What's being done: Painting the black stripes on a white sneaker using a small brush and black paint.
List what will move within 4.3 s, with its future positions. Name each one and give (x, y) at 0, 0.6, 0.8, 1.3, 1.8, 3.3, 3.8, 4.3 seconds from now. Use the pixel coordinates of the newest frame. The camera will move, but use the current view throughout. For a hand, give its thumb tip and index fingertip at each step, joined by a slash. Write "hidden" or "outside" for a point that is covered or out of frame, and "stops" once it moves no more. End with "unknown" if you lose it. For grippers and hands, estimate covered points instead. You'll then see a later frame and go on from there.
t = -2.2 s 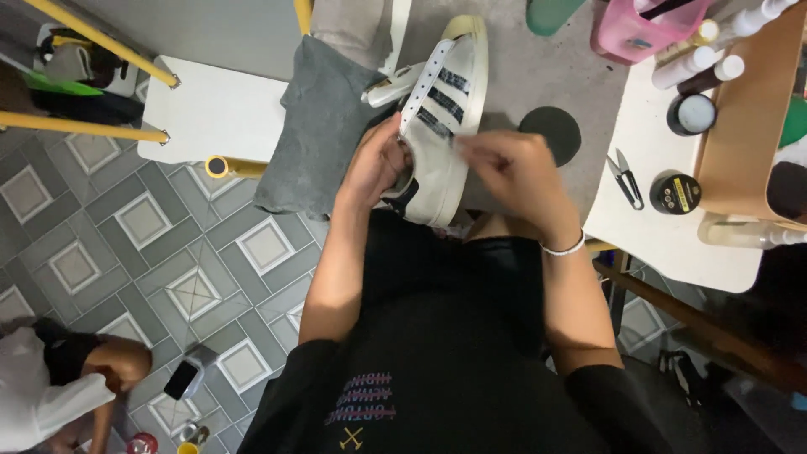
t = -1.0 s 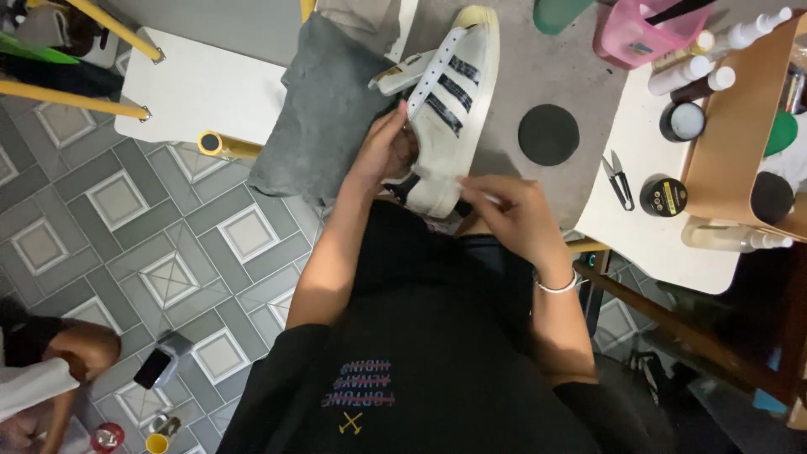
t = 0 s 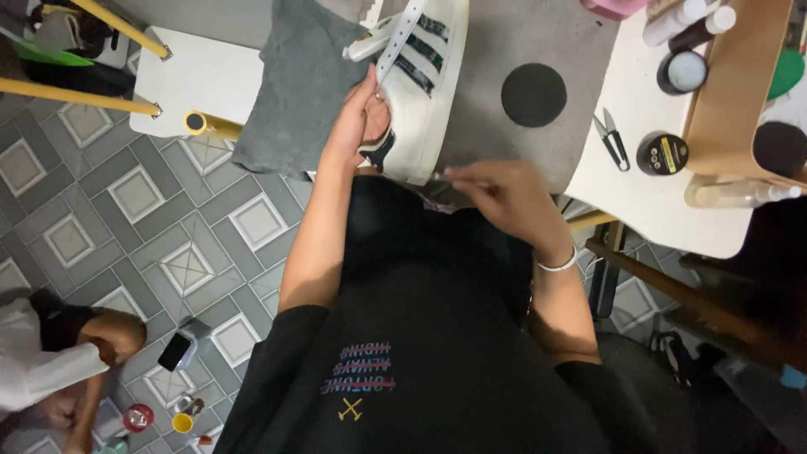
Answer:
small clear-handled brush: (446, 177) (444, 172) (440, 175) (454, 132) (467, 89) (451, 118) (446, 153) (430, 67)
left hand: (372, 69)/(404, 63) (369, 69)/(404, 66) (369, 70)/(401, 63) (370, 60)/(401, 67) (363, 67)/(395, 70) (386, 56)/(404, 78) (377, 56)/(396, 72) (379, 76)/(390, 53)
right hand: (460, 177)/(447, 168) (458, 177)/(449, 168) (456, 175)/(445, 169) (462, 141)/(460, 136) (471, 100)/(467, 97) (462, 135)/(455, 134) (455, 166)/(450, 162) (434, 84)/(429, 86)

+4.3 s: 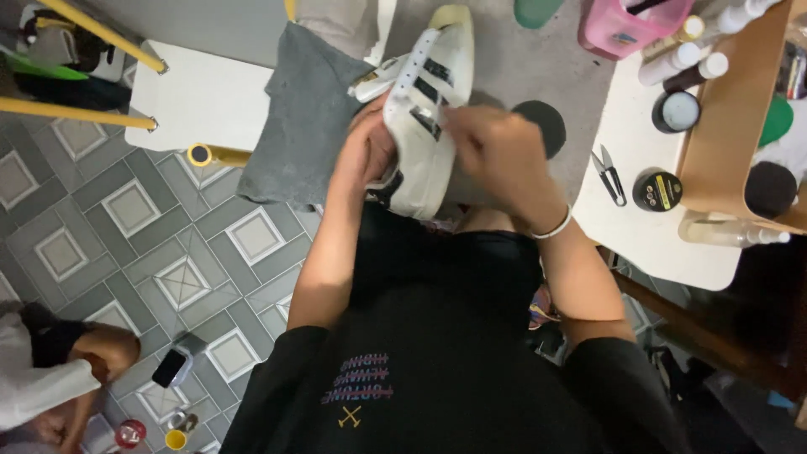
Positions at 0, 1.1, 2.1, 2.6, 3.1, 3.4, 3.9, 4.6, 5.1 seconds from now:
small clear-handled brush: (440, 115) (449, 94) (442, 126) outside outside outside (463, 80) (461, 59) (470, 44)
left hand: (385, 110)/(396, 88) (390, 112)/(397, 91) (390, 117)/(395, 92) (396, 104)/(406, 86) (407, 96)/(416, 81) (407, 100)/(417, 84) (394, 90)/(400, 75) stops
right hand: (444, 131)/(439, 132) (454, 118)/(446, 121) (452, 137)/(439, 129) (706, 14)/(697, 1) (658, 56)/outside outside/(721, 35) (472, 90)/(466, 83) (470, 85)/(458, 84) (471, 58)/(463, 58)

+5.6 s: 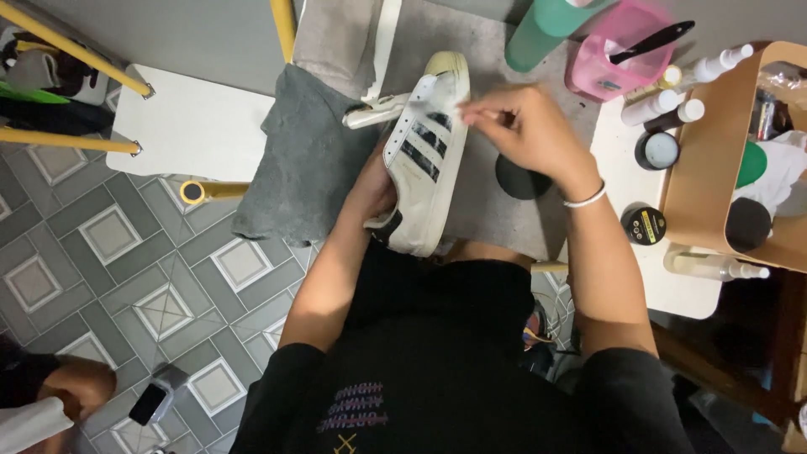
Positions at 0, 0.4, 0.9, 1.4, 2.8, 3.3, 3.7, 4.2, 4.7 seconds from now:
white sneaker with black stripes: (426, 153) (426, 155) (424, 151) (425, 149) (417, 147) stops
small clear-handled brush: (463, 111) (466, 108) (474, 98) (482, 104) (481, 146) (494, 135) (485, 115) (478, 112) (478, 120)
left hand: (394, 124)/(400, 113) (395, 124)/(401, 114) (396, 125)/(402, 116) (394, 124)/(400, 116) (402, 132)/(409, 128) (405, 136)/(411, 134) stops
right hand: (470, 105)/(493, 131) (482, 104)/(469, 119) (484, 104)/(477, 103) (495, 113)/(485, 108) (499, 151)/(495, 144) (505, 146)/(499, 142) (496, 131)/(489, 130) (487, 133)/(481, 127) (486, 133)/(478, 132)

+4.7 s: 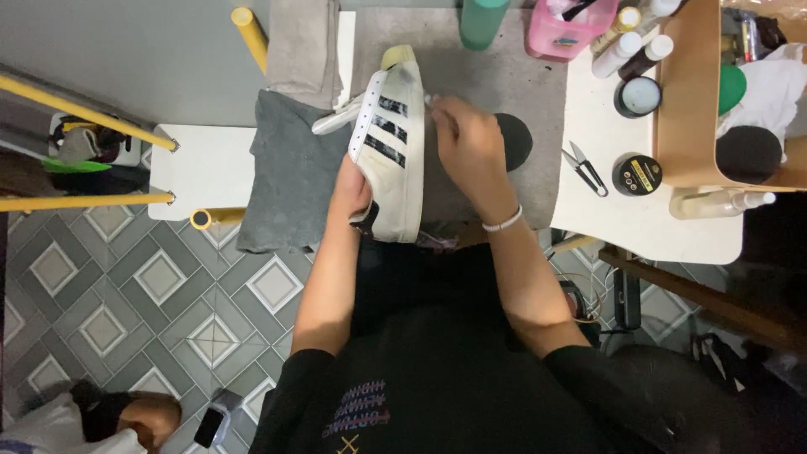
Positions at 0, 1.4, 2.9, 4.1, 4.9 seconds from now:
white sneaker with black stripes: (388, 145) (387, 144) (395, 155) (388, 129) (348, 138)
small clear-handled brush: (427, 100) (423, 200) (446, 202) (438, 187) (401, 159)
left hand: (380, 131)/(388, 132) (378, 127)/(386, 133) (374, 202)/(387, 195) (310, 127)/(367, 97) (278, 184)/(324, 114)
right hand: (437, 110)/(431, 111) (431, 198)/(428, 199) (458, 225)/(453, 218) (453, 203)/(450, 195) (404, 174)/(399, 165)

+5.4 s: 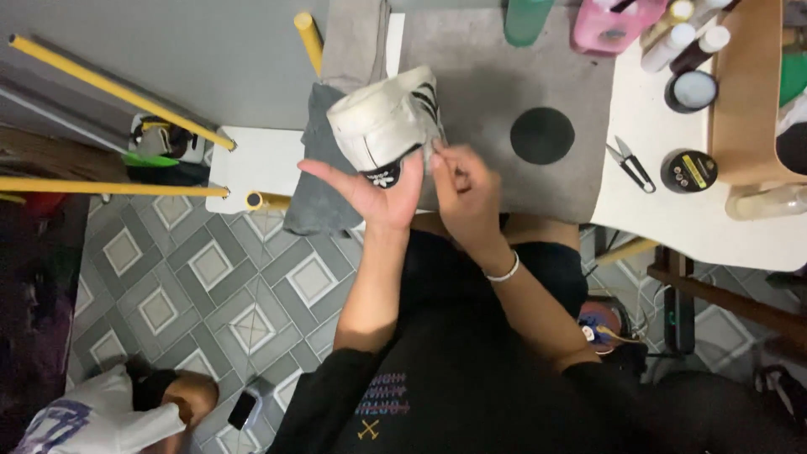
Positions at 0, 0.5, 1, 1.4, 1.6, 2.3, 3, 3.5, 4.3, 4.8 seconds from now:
white sneaker with black stripes: (386, 124) (387, 125) (387, 129) (378, 136) (368, 143) (367, 119) (367, 113) (360, 127) (368, 136) (367, 120)
small clear-handled brush: (435, 144) (427, 148) (414, 152) (407, 173) (404, 165) (475, 119) (556, 57) outside (410, 138) (408, 150)
left hand: (309, 166)/(365, 101) (337, 180)/(362, 124) (392, 179)/(338, 141) (404, 176)/(315, 155) (395, 187)/(304, 166) (279, 174)/(329, 100) (363, 141)/(341, 117) (342, 162)/(352, 132) (375, 186)/(393, 157) (338, 172)/(386, 147)
right hand: (435, 164)/(432, 167) (432, 163)/(427, 158) (412, 175)/(413, 177) (413, 184)/(415, 184) (408, 179)/(408, 176) (488, 135)/(484, 132) (645, 4)/(644, 18) (638, 19)/(626, 12) (415, 158)/(406, 142) (409, 176)/(407, 168)

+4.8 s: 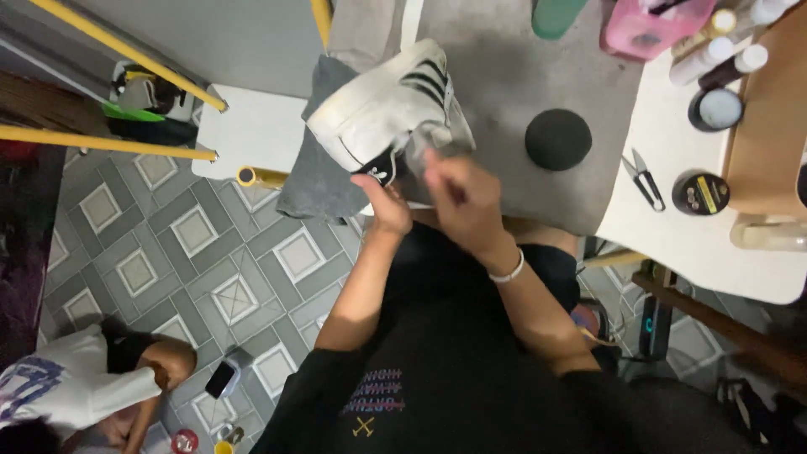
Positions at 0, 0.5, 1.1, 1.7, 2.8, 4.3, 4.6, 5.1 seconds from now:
white sneaker with black stripes: (381, 108) (387, 114) (375, 113) (368, 116) stops
small clear-handled brush: (426, 150) (418, 165) (436, 148) (435, 152) (447, 129) (440, 128) (450, 120) (443, 128)
left hand: (345, 162)/(398, 139) (366, 157)/(395, 134) (342, 178)/(381, 132) (325, 180)/(360, 139) (310, 182)/(352, 144) (299, 176)/(334, 134) stops
right hand: (424, 179)/(423, 170) (429, 178)/(429, 173) (450, 163)/(445, 153) (441, 162)/(435, 155) (451, 140)/(448, 132) stops

